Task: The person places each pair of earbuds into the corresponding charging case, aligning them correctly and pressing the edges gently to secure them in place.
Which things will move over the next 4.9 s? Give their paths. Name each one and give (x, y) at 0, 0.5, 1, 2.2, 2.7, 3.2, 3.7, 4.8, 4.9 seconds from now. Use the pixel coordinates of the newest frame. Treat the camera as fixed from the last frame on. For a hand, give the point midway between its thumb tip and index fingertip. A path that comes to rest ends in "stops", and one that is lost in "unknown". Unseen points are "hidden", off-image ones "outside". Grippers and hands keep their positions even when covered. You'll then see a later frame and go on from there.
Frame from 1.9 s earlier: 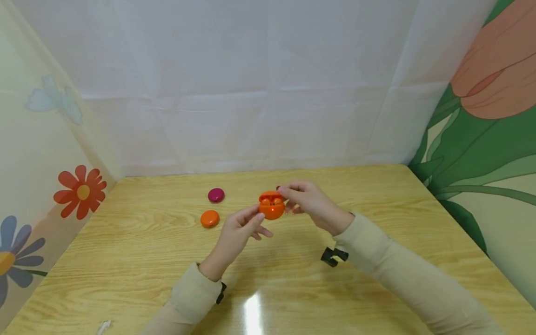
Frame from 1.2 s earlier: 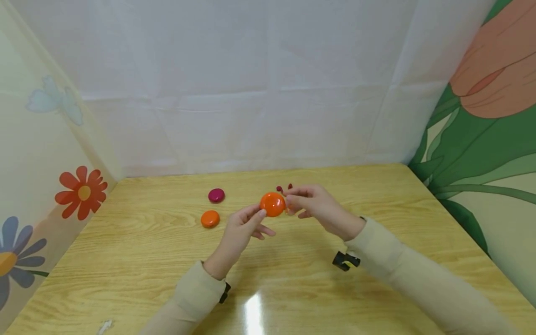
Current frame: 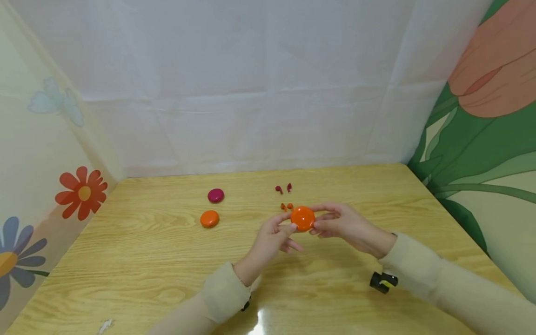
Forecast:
orange earbud charging case: (302, 219) (318, 224) (332, 225) (366, 231) (370, 234) (370, 235) stops
left hand: (302, 220) (319, 228) (332, 226) (367, 233) (369, 234) (369, 236) (369, 243) (341, 241) (334, 239)
right hand: (314, 218) (331, 223) (344, 224) (378, 232) (383, 234) (384, 235) (381, 236) (392, 234) (391, 233)

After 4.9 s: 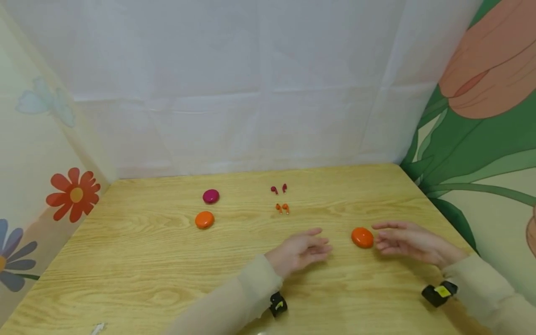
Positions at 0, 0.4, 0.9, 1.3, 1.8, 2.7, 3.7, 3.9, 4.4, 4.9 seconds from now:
left hand: (329, 239) (307, 235) (283, 230) (270, 233) (254, 235) (227, 233) (210, 231) (206, 230) (200, 227) (195, 224)
right hand: (384, 232) (367, 227) (344, 227) (333, 225) (318, 223) (287, 226) (258, 225) (254, 225) (244, 223) (236, 222)

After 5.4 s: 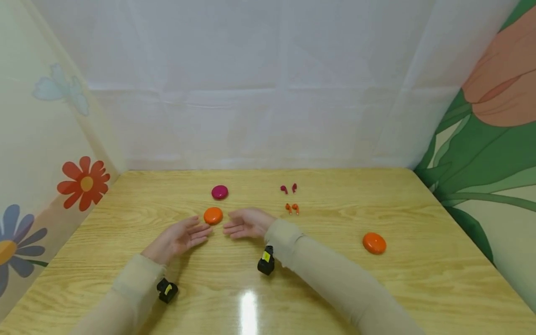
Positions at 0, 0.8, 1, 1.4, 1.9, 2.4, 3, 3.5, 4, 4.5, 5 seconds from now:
orange earbud charging case: (213, 216) (213, 216) (213, 216) (214, 215) (213, 216) (222, 211) (228, 213) (235, 213) (242, 213) (251, 214) (255, 214)
left hand: (200, 221) (205, 220) (208, 222) (212, 221) (213, 223) (218, 215) (225, 218) (231, 217) (240, 218) (249, 219) (253, 219)
right hand: (230, 217) (224, 214) (223, 216) (222, 216) (223, 214) (231, 212) (237, 215) (245, 214) (252, 215) (260, 214) (264, 213)

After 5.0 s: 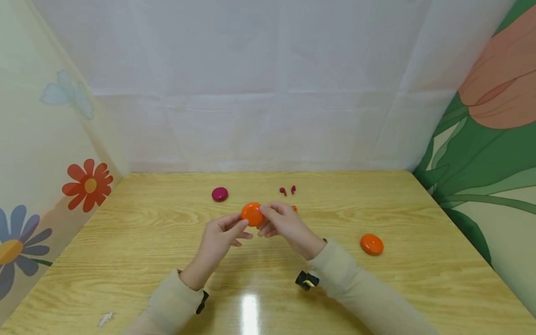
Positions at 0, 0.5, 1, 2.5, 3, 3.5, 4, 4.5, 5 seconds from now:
left hand: (252, 220) (254, 220) (254, 220) (242, 215) stops
right hand: (261, 213) (263, 212) (263, 207) (299, 202) (299, 209) (297, 214) (296, 216) (300, 216) (303, 205)

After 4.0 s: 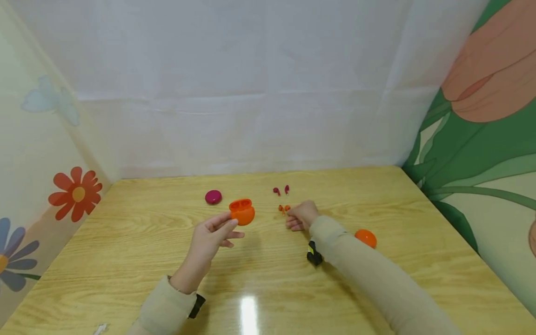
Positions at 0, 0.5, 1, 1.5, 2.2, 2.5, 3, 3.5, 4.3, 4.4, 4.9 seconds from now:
orange earbud charging case: (242, 213) (241, 213) (241, 213) (243, 213) (249, 213) (249, 214) (251, 213) (254, 212) (261, 210) (261, 209) (257, 205)
orange earbud: (287, 208) (289, 207) (291, 199) (293, 194) (286, 197) (287, 197) (283, 197) (284, 198) (273, 196) (273, 195) (265, 199)
left hand: (239, 218) (238, 219) (239, 219) (240, 220) (248, 219) (247, 220) (248, 220) (252, 218) (260, 217) (260, 217) (258, 213)
right hand: (291, 215) (295, 215) (297, 204) (294, 200) (289, 195) (287, 198) (285, 198) (284, 201) (271, 199) (270, 199) (267, 201)

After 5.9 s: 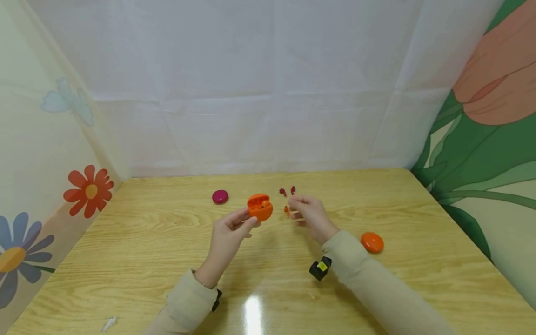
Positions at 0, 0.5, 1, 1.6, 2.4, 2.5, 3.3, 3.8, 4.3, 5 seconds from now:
orange earbud: (286, 209) (286, 209) (286, 209) (286, 209) hidden hidden (290, 199) (288, 199) (290, 195) (283, 195)
right hand: (293, 202) (292, 210) (291, 211) (289, 215) (296, 214) (296, 214) (291, 203) (292, 201) (293, 198) (285, 197)

